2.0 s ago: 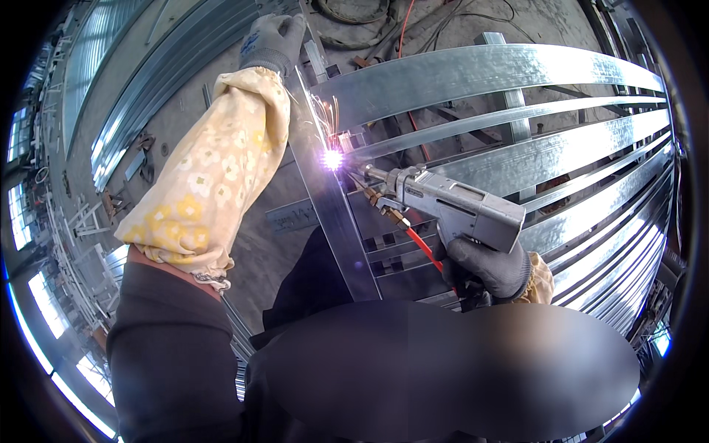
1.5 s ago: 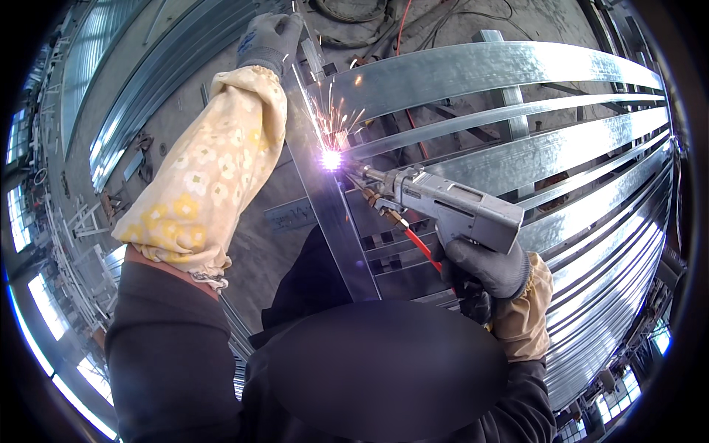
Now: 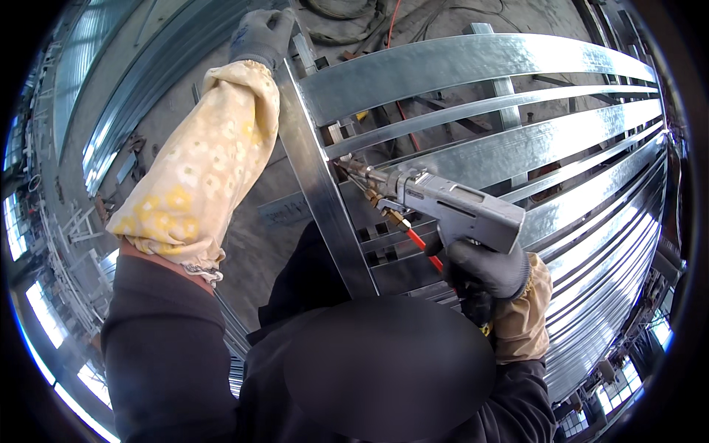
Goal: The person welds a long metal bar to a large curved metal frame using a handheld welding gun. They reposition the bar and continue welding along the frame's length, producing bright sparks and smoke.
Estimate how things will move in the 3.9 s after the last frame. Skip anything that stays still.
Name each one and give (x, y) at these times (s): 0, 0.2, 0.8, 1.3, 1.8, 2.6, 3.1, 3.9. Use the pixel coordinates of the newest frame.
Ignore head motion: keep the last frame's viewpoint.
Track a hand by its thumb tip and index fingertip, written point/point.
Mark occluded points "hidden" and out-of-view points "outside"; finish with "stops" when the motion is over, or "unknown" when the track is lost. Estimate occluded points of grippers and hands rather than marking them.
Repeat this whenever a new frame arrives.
silver handheld welding gun: (456, 208) (502, 225) (500, 307) (493, 312) (465, 272) (447, 227) (442, 233) (444, 238)
left hand: (291, 10)/(277, 13) (287, 11)/(276, 14) (421, 190)/(437, 118) (412, 194)/(450, 123) (404, 197)/(468, 167) (416, 186)/(468, 168) stops
right hand: (453, 247)/(444, 213) (490, 264)/(485, 223) (487, 340)/(488, 299) (479, 342)/(482, 304) (457, 309)/(448, 273) (444, 262)/(431, 235) (433, 271)/(429, 234) (433, 274)/(431, 241)

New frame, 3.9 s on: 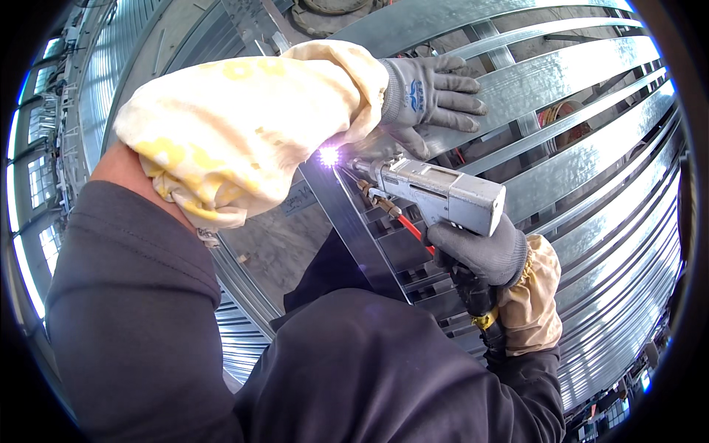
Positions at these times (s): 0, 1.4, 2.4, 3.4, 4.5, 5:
silver handheld welding gun: (440, 194) (449, 205) (452, 216) (455, 227) (458, 234) (459, 237)
right hand: (430, 234)/(429, 200) (439, 245)/(435, 209) (441, 255)/(435, 219) (447, 269)/(437, 215) (450, 273)/(447, 227) (450, 277)/(445, 245)

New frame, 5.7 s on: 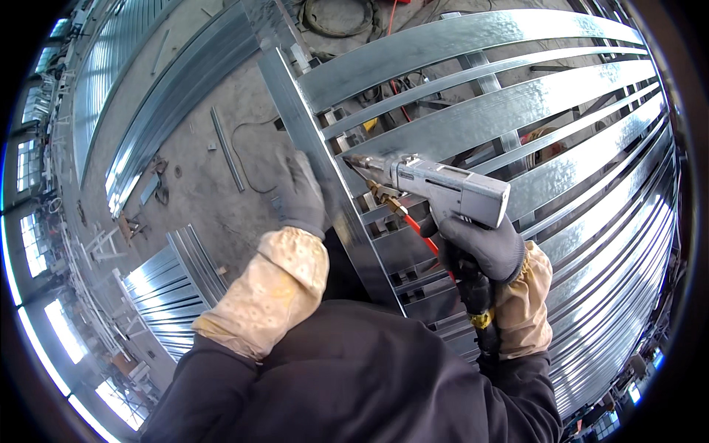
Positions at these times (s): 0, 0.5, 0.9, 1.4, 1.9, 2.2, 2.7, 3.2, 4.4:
silver handheld welding gun: (450, 192) (434, 185) (435, 187) (436, 190) (477, 198) (511, 253) (469, 256) (458, 248) (458, 255)
left hand: (299, 153)/(289, 145) (310, 164)/(308, 157) (309, 163)/(307, 153) (308, 164)/(311, 154) (312, 162)/(311, 153) (313, 154)/(312, 147) (306, 142)/(296, 145) stops
right hand: (446, 224)/(435, 205) (429, 221)/(423, 202) (428, 222)/(422, 210) (429, 225)/(425, 218) (468, 236)/(462, 212) (509, 285)/(497, 264) (467, 280)/(456, 257) (455, 274)/(443, 251) (455, 282)/(443, 271)

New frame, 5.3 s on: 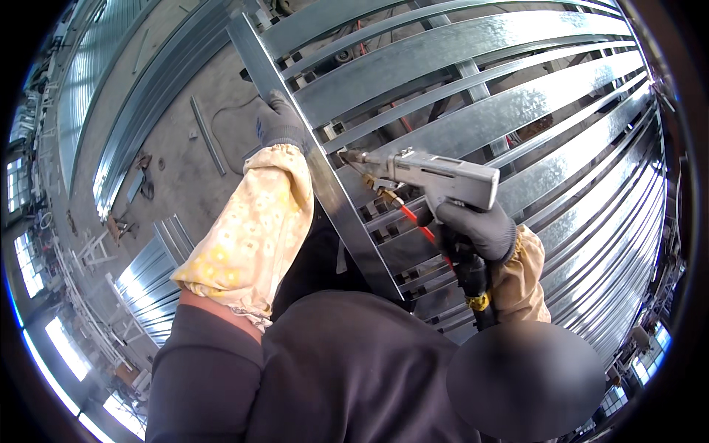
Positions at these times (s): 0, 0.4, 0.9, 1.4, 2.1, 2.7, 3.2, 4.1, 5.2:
silver handheld welding gun: (443, 179) (592, 264) hidden (521, 433) (460, 209) (443, 193) (439, 192) (438, 194) (441, 201)
left hand: (273, 90)/(269, 100) (274, 86)/(271, 96) (285, 92)/(281, 100) (301, 132)/(292, 134) (296, 145)/(280, 149) stops
right hand: (442, 207)/(431, 194) (589, 296)/(582, 266) unknown

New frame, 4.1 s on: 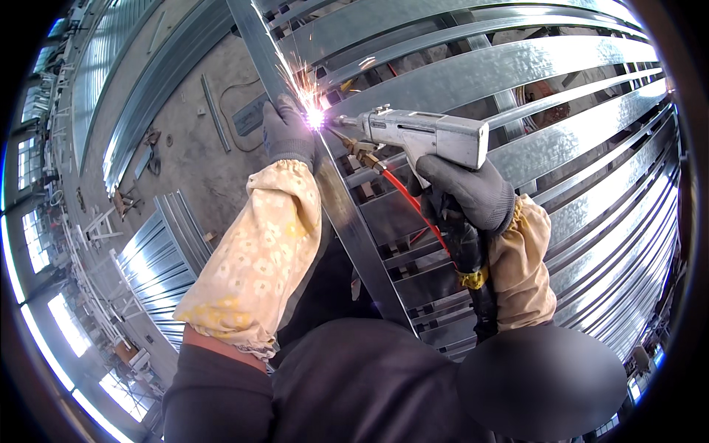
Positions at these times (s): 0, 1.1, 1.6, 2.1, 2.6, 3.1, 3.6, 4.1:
silver handheld welding gun: (427, 136) (430, 145) (433, 150) (435, 155) (437, 160) (439, 168) (442, 177) (445, 183)
right hand: (421, 162)/(411, 152) (425, 173)/(415, 159) (429, 181)/(417, 168) (431, 185)/(422, 174) (432, 191)/(421, 177) (436, 198)/(424, 183) (438, 201)/(427, 178) (436, 213)/(426, 200)

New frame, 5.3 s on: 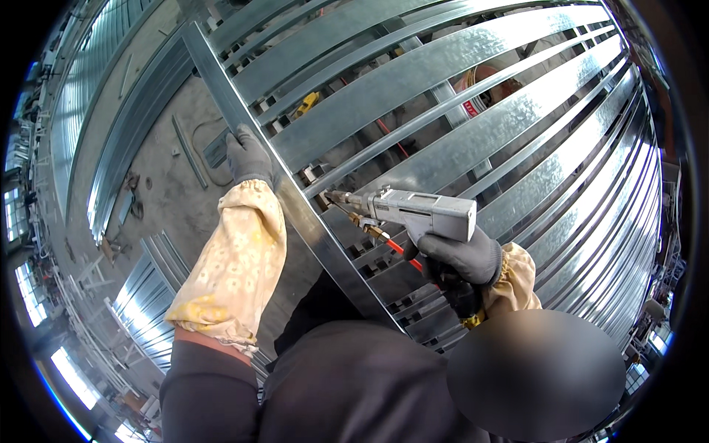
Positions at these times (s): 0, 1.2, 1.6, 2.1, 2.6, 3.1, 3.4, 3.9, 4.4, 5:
silver handheld welding gun: (421, 214) (416, 218) (404, 199) (402, 196) (401, 199) (402, 201) (404, 206) (405, 207) (433, 228) (434, 268)
left hand: (239, 122)/(232, 132) (339, 167)/(336, 89) (339, 169)/(338, 87) (338, 165)/(338, 86) (340, 167)/(340, 85) (340, 168)/(339, 84) (339, 171)/(335, 85) (341, 171)/(339, 84) (342, 168)/(339, 84) (381, 208)/(384, 130)
right hand: (422, 240)/(408, 227) (417, 252)/(406, 227) (406, 229)/(390, 209) (403, 226)/(385, 206) (402, 224)/(384, 204) (402, 226)/(386, 211) (404, 234)/(387, 214) (404, 234)/(390, 216) (434, 254)/(420, 240) (434, 299)/(427, 275)

